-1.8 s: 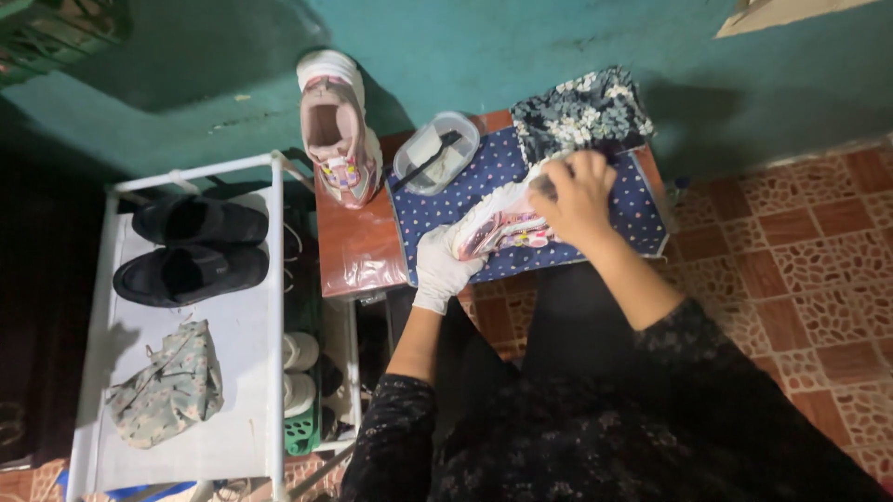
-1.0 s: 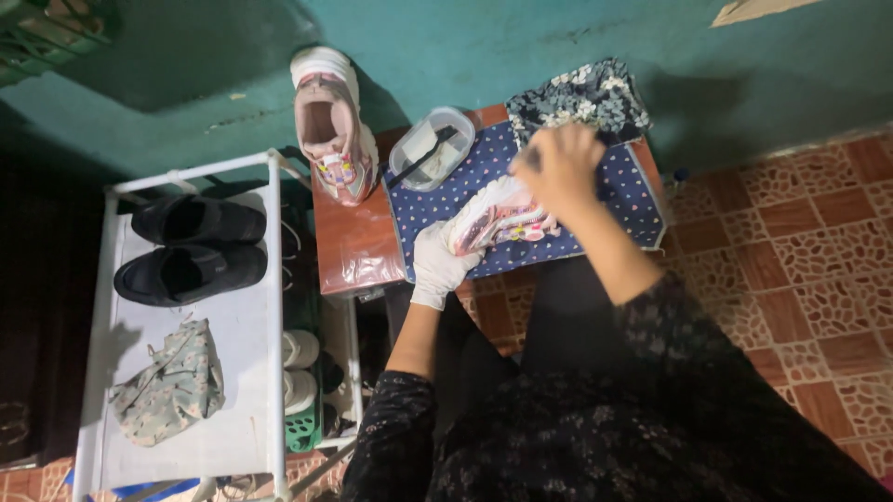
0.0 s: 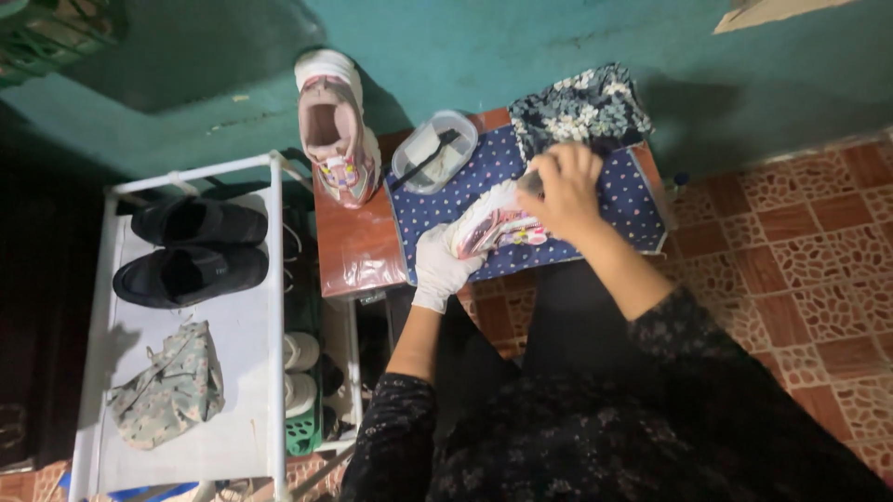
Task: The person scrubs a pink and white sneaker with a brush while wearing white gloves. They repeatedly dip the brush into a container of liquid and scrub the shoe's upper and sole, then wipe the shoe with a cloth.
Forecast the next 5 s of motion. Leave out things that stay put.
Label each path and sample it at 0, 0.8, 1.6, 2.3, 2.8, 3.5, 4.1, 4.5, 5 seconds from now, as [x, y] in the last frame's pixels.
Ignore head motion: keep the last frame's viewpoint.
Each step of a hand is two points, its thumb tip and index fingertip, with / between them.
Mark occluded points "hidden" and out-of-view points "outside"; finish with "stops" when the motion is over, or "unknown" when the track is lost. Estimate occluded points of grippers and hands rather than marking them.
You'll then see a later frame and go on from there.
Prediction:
small dark scrub brush: [533, 183] [576, 155] [577, 167] [552, 181] [581, 166] [524, 183] [514, 194] [547, 187] [542, 193]
right hand: [512, 189]/[534, 165] [557, 161]/[577, 142] [556, 175]/[577, 158] [537, 186]/[554, 169] [562, 165]/[581, 157] [508, 191]/[528, 165] [503, 193]/[521, 170] [528, 193]/[550, 173] [524, 198]/[544, 179]

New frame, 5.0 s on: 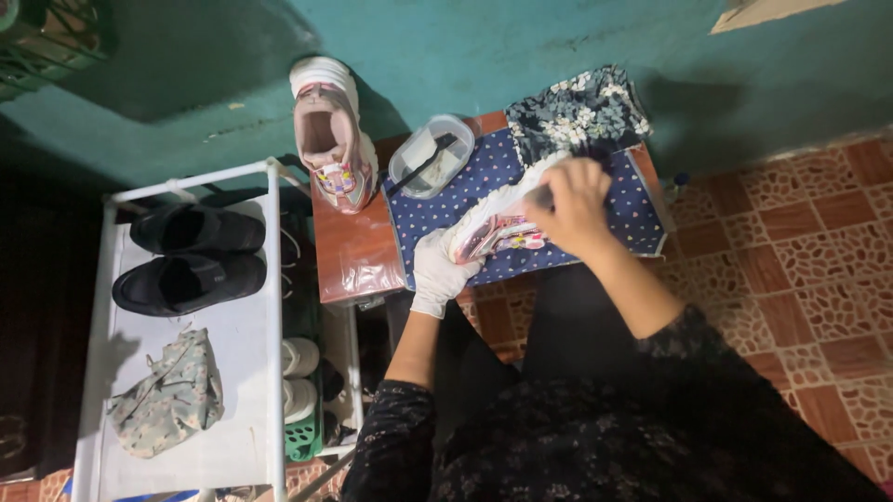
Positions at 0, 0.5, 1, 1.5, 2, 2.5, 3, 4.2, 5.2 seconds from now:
small dark scrub brush: [540, 198] [562, 184] [552, 204] [552, 201] [573, 192] [533, 235] [553, 211] [543, 206] [557, 195]
right hand: [523, 203]/[543, 183] [540, 191]/[563, 170] [535, 205]/[554, 188] [534, 203]/[554, 188] [552, 192]/[573, 182] [514, 239]/[534, 221] [530, 207]/[551, 195] [518, 203]/[546, 188] [542, 195]/[559, 183]

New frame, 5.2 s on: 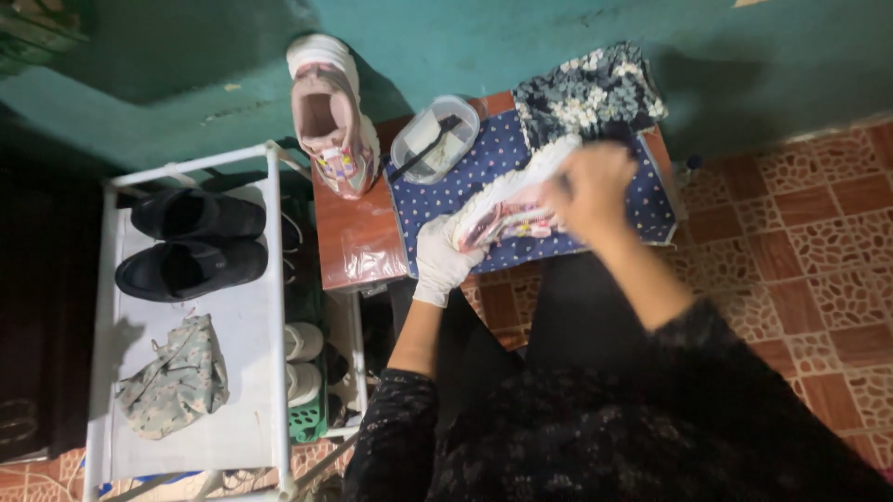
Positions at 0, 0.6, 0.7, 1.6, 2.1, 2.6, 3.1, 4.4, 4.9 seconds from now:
pink and white sneaker: [515, 201] [518, 200] [520, 199] [520, 199] [509, 189] [548, 204] [535, 209] [517, 213] [510, 206]
small dark scrub brush: [562, 184] [601, 153] [605, 142] [601, 135] [647, 175] [679, 173] [662, 186] [618, 193] [612, 168]
left hand: [483, 253]/[473, 216] [488, 251]/[473, 213] [487, 251]/[472, 213] [485, 254]/[472, 213] [488, 226]/[478, 220] [497, 253]/[517, 254] [515, 251]/[499, 214] [499, 255]/[447, 206] [490, 254]/[456, 206]
right hand: [547, 184]/[564, 171] [583, 155]/[607, 142] [584, 141]/[608, 130] [586, 134]/[608, 129] [657, 161]/[664, 155] [692, 167]/[697, 153] [672, 181]/[679, 169] [608, 187]/[627, 175] [600, 167]/[623, 151]

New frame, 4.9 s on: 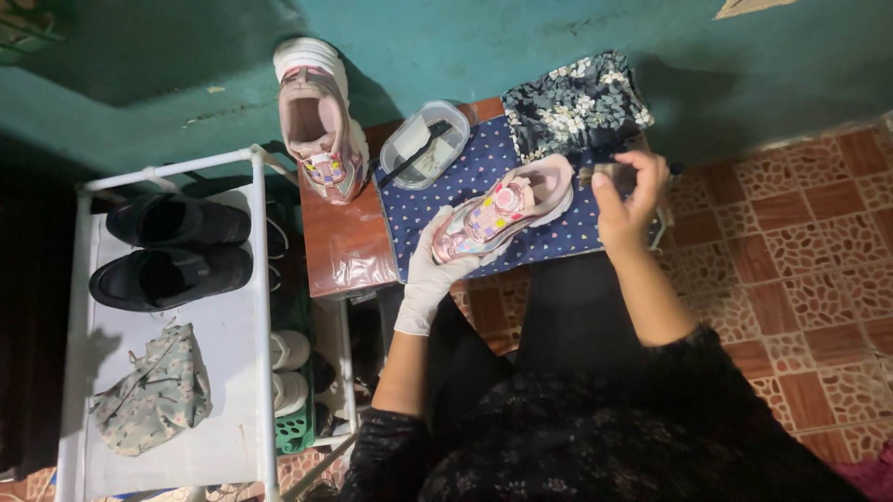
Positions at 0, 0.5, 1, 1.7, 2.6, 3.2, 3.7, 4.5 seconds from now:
pink and white sneaker: [504, 212] [497, 207] [495, 191] [494, 189] stops
small dark scrub brush: [607, 176] [590, 192] [557, 166] [555, 163] [521, 214] [539, 185] [548, 151] [552, 138]
left hand: [484, 260]/[449, 212] [472, 248]/[445, 215] [466, 229]/[437, 204] [459, 222]/[436, 196] [457, 213]/[439, 196] [452, 206]/[434, 190] [454, 207]/[438, 190] [460, 221]/[440, 197]
right hand: [595, 175]/[618, 160] [570, 190]/[598, 175] [534, 166]/[563, 155] [536, 164]/[565, 148] [510, 218]/[527, 196] [521, 185]/[545, 171] [527, 160]/[554, 139] [531, 139]/[558, 123]

